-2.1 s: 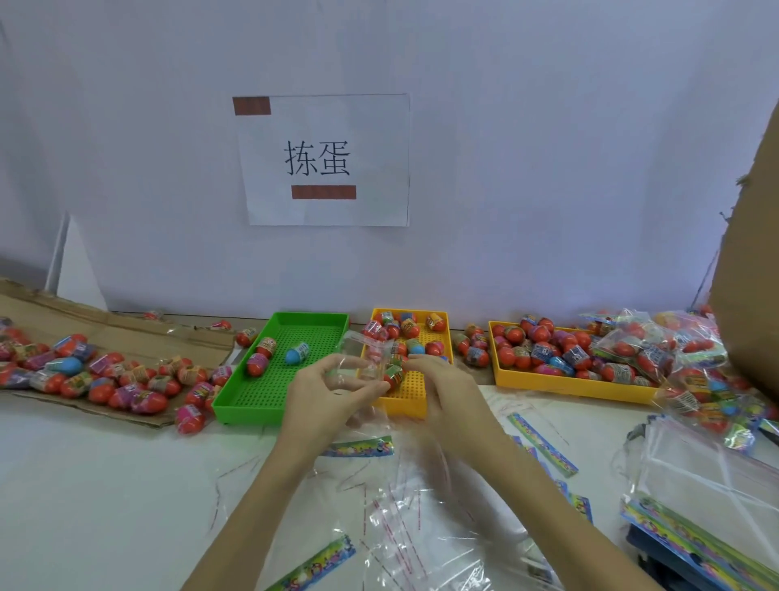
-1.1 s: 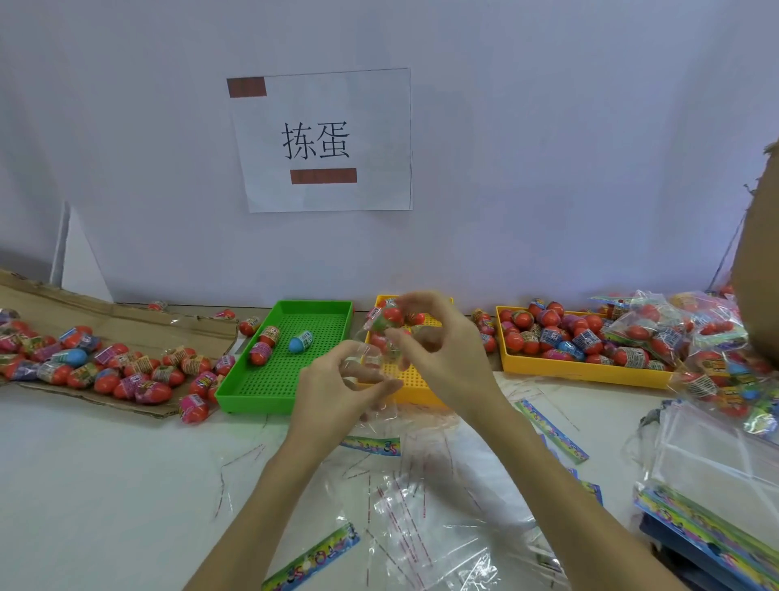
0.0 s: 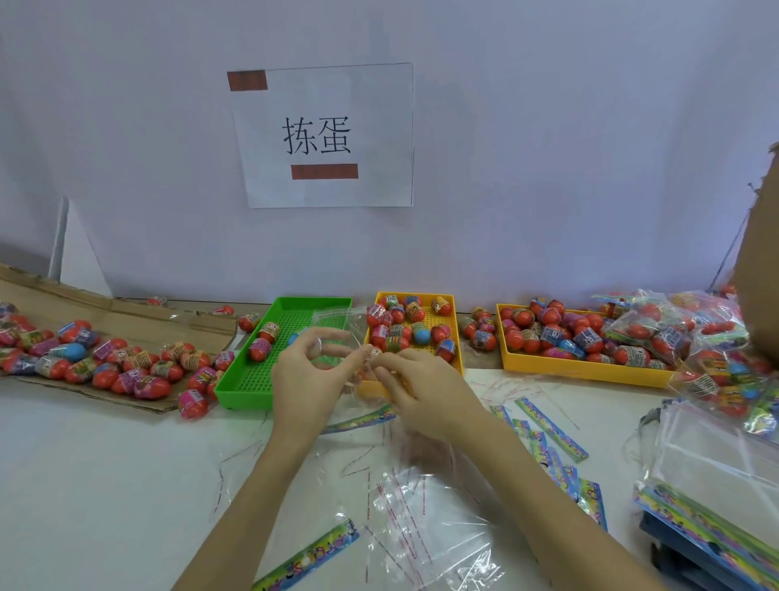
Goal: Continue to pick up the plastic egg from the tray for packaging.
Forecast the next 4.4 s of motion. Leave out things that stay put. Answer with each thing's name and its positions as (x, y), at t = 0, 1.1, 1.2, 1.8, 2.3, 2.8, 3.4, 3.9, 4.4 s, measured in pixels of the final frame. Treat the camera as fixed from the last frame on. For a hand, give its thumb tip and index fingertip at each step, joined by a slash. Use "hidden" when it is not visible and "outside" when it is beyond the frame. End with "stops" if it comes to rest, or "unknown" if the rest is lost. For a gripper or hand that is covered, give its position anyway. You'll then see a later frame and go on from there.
clear plastic bag with colorful header: (354, 372) (375, 392) (374, 391) (372, 394) (373, 389) (387, 379) (389, 362) (387, 388) (373, 405)
red plastic egg with tan label: hidden (377, 341) (376, 357) (367, 378) (373, 373) hidden hidden hidden (372, 417)
left hand: (371, 349)/(349, 337) (400, 368)/(379, 345) (398, 366)/(379, 342) (397, 383)/(387, 343) (407, 382)/(390, 341) (400, 382)/(385, 333) (391, 374)/(378, 331) (409, 391)/(394, 339) (408, 401)/(392, 359)
right hand: (380, 368)/(369, 365) (394, 342)/(373, 320) (394, 342)/(373, 330) (370, 359)/(376, 347) (381, 350)/(375, 358) (393, 343)/(394, 344) (388, 351)/(398, 345) (389, 356)/(394, 357) (377, 341)/(374, 357)

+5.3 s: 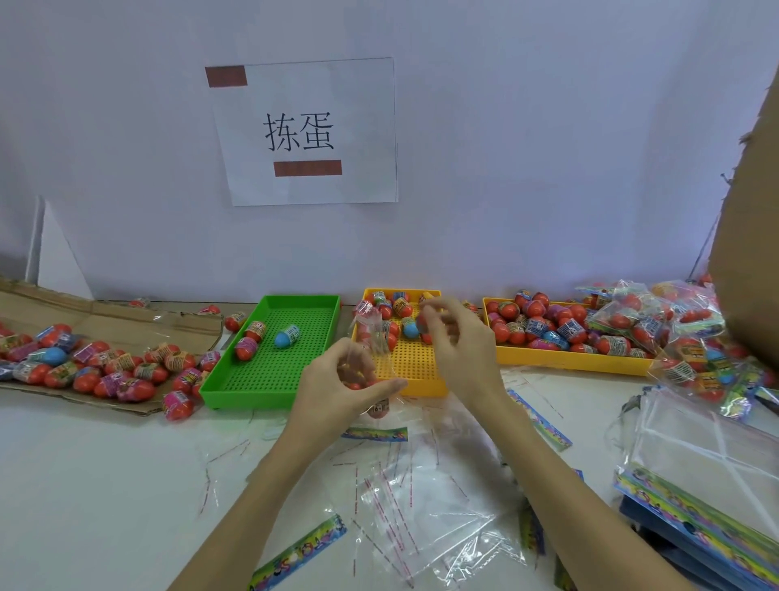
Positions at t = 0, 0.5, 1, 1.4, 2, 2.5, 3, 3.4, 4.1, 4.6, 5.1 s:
clear plastic bag with colorful header: (376, 384) (373, 391) (371, 396) (374, 393) (372, 383) (374, 382) (375, 384) (374, 375) (344, 357) (324, 351) (308, 355)
red plastic egg with green label: hidden hidden hidden (362, 405) (362, 394) (362, 392) (365, 394) (359, 388) hidden hidden hidden
red plastic egg with tan label: (379, 406) (378, 408) (376, 413) (386, 406) (385, 394) (384, 393) (388, 394) (375, 385) (355, 371) (340, 364) (327, 371)
red plastic egg with blue label: (428, 329) (384, 307) (373, 320) (382, 317) (384, 312) (380, 331) (380, 346) (376, 366) (323, 350) (302, 345) (286, 349)
left hand: (406, 384)/(372, 374) (411, 378)/(355, 350) (406, 383)/(363, 346) (375, 363)/(366, 319) (354, 333)/(368, 324) (362, 345)/(370, 318) (362, 346)/(372, 318) (389, 375)/(376, 307) (353, 347)/(323, 313) (330, 327)/(305, 313) (316, 329)/(297, 322)
right hand: (430, 307)/(422, 305) (373, 321)/(372, 293) (366, 333)/(359, 304) (376, 327)/(367, 300) (374, 322)/(385, 294) (371, 336)/(382, 313) (381, 335)/(387, 325) (381, 324)/(381, 341) (389, 328)/(376, 318) (357, 361)/(354, 354) (353, 373)/(348, 363)

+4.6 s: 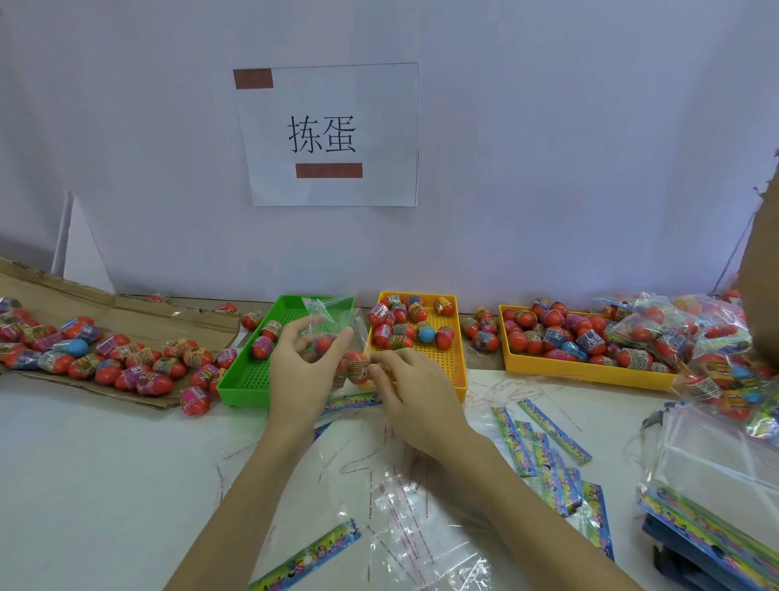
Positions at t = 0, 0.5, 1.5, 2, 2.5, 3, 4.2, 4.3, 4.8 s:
clear plastic bag with colorful header: (341, 353) (326, 357) (376, 379) (382, 392) (380, 389) (377, 382) (395, 394) (394, 393) (403, 405)
red plastic egg with tan label: (357, 367) (344, 373) (389, 399) (403, 408) (395, 409) (388, 410) hidden hidden hidden
red plastic egg with blue label: (320, 346) (304, 349) (363, 371) (377, 387) (376, 382) (363, 388) hidden hidden hidden
red plastic egg with yellow label: hidden (383, 369) (397, 320) (390, 350) (401, 366) (388, 382) hidden hidden hidden
left hand: (348, 329)/(324, 314) (334, 331)/(316, 323) (400, 363)/(380, 325) (359, 341)/(381, 337) (350, 336)/(375, 333) (340, 331)/(371, 333) (366, 350)/(393, 358) (369, 351)/(395, 357) (381, 357)/(397, 377)
right hand: (374, 364)/(369, 358) (369, 376)/(364, 366) (395, 331)/(384, 307) (388, 358)/(379, 339) (383, 355)/(389, 357) (382, 360)/(390, 337) (384, 349)/(381, 345) (386, 347)/(383, 341) (392, 345)/(395, 348)

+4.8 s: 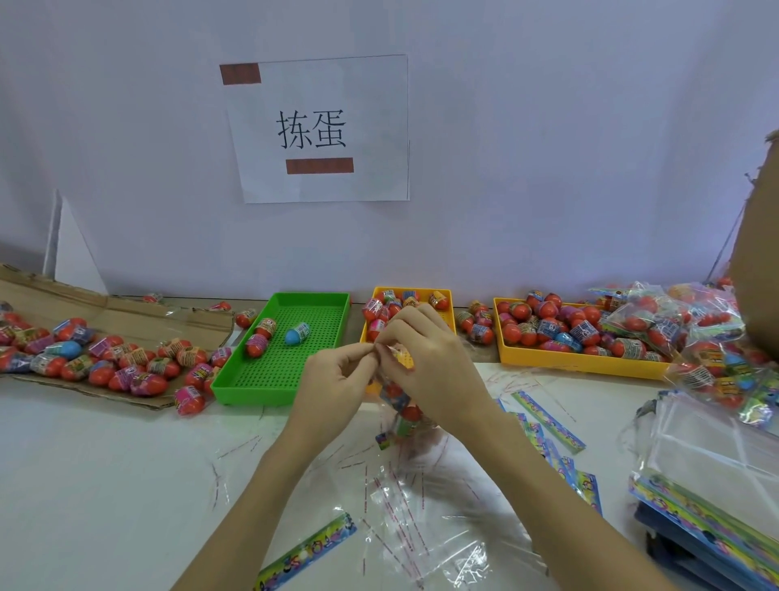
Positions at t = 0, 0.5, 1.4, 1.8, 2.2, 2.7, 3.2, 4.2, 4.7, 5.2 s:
clear plastic bag with colorful header: (397, 400) (391, 382) (403, 386) (420, 386) (420, 383) (426, 389) (426, 389) (423, 398) (427, 395) (431, 390)
red plastic egg with green label: hidden (384, 414) (392, 420) (413, 413) (406, 410) (416, 416) (413, 416) (414, 418) (417, 417) (421, 412)
red plastic egg with tan label: hidden (407, 405) (416, 416) (435, 407) (431, 404) (441, 412) (439, 413) (437, 413) (441, 410) (445, 407)
red plastic egg with blue label: hidden (379, 387) (388, 392) (409, 386) (407, 380) (414, 388) (411, 387) (409, 390) (412, 389) (415, 385)
red plastic egg with yellow label: hidden (402, 376) (412, 384) (433, 378) (432, 375) (438, 382) (437, 382) (434, 382) (437, 378) (440, 375)
left hand: (374, 353)/(390, 372) (346, 346)/(373, 353) (370, 347)/(390, 354) (393, 364)/(403, 345) (387, 353)/(387, 355) (384, 354)/(389, 349) (390, 362)/(391, 349) (375, 376)/(390, 375) (386, 376)/(391, 372) (401, 380)/(393, 368)
right hand: (384, 340)/(388, 343) (515, 310)/(514, 315) (419, 360)/(415, 355) (441, 350)/(437, 353) (450, 347)/(445, 350) (459, 355)/(452, 350) (459, 355)/(450, 351) (472, 363)/(447, 364) (451, 370)/(447, 360) (455, 359)/(448, 347)

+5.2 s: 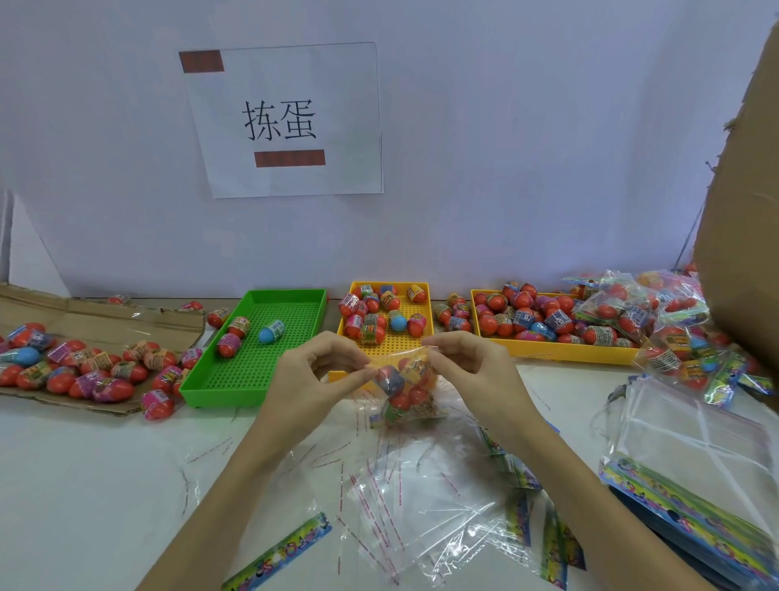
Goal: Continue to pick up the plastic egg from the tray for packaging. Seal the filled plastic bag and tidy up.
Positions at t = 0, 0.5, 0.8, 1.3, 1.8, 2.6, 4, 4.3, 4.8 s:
clear plastic bag with colorful header: (407, 384) (403, 383) (395, 373) (400, 372) (386, 385) (373, 338) (429, 349) (409, 348) hidden
red plastic egg with green label: (397, 407) (390, 404) (378, 395) (387, 395) (389, 406) hidden hidden hidden hidden
red plastic egg with blue label: (389, 380) (385, 371) (376, 361) (381, 361) (359, 392) (361, 358) (404, 365) (396, 353) hidden
red plastic egg with yellow label: (415, 369) (411, 364) (399, 358) (407, 354) (414, 382) (382, 322) hidden hidden hidden
left hand: (375, 375)/(367, 363) (373, 351)/(381, 342) (361, 341)/(370, 340) (361, 337)/(373, 337) (368, 339)/(371, 341) (328, 326)/(343, 324) (390, 361)/(380, 338) (373, 348)/(364, 327) (437, 472)/(445, 428)
right hand: (430, 353)/(423, 341) (431, 344)/(421, 335) (411, 346)/(399, 350) (426, 341)/(412, 344) (415, 349)/(409, 344) (408, 351)/(406, 365) (414, 354)/(435, 316) (422, 346)/(421, 374) (486, 332)/(471, 327)

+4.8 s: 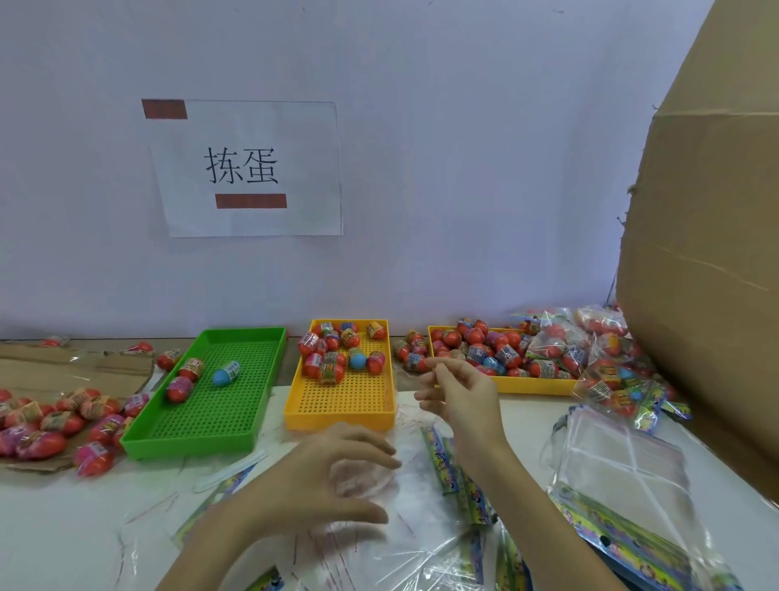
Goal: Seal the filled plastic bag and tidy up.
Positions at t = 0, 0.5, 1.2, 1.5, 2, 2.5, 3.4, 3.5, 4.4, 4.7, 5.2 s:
clear plastic bag with colorful header: hidden (388, 448) (388, 394) (407, 352) (354, 370) (397, 354) (375, 378) (372, 387) (378, 457) (380, 462) (361, 460)
left hand: (392, 514)/(401, 467) (364, 429)/(376, 437) (335, 399)/(327, 428) (347, 425)/(344, 417) (436, 462)/(434, 448) (367, 458)/(371, 449) (362, 389)/(345, 369) (336, 370)/(338, 373) (351, 392)/(355, 382) (340, 392)/(363, 381) (315, 378)/(334, 361)
right hand: (440, 369)/(426, 364) (412, 355)/(399, 368) (453, 361)/(434, 353) (451, 369)/(444, 358) (415, 382)/(410, 373) (458, 356)/(457, 345) (436, 366)/(431, 356) (430, 366)/(423, 358) (360, 399)/(357, 382) (356, 417)/(363, 399) (352, 414)/(360, 411)

